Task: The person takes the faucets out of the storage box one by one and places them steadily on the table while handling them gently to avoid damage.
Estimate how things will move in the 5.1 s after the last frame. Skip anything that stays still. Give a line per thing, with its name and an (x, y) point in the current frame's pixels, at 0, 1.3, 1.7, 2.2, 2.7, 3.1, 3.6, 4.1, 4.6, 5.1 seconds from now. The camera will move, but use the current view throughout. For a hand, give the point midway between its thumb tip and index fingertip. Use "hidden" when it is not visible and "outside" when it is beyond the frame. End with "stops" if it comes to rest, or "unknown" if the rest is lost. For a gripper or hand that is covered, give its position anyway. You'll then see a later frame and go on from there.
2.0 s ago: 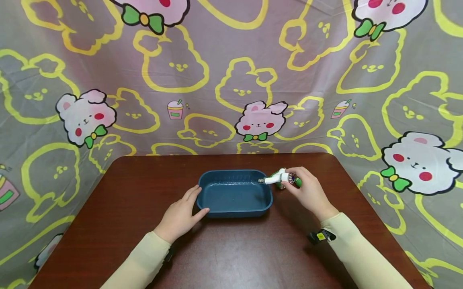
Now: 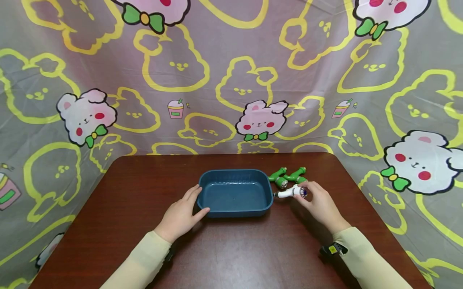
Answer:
right hand: (297, 193) (297, 198) (298, 200) (296, 201) (296, 203) (296, 204) (295, 205) (295, 207) (294, 201) (291, 195)

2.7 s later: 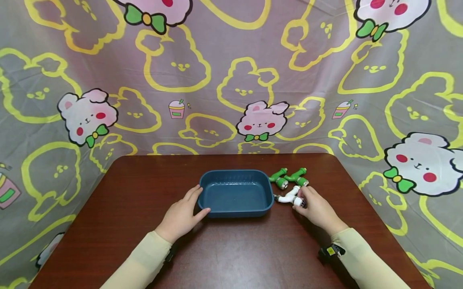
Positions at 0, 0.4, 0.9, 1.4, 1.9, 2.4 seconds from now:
right hand: (297, 204) (296, 205) (296, 206) (296, 207) (295, 202) (291, 196)

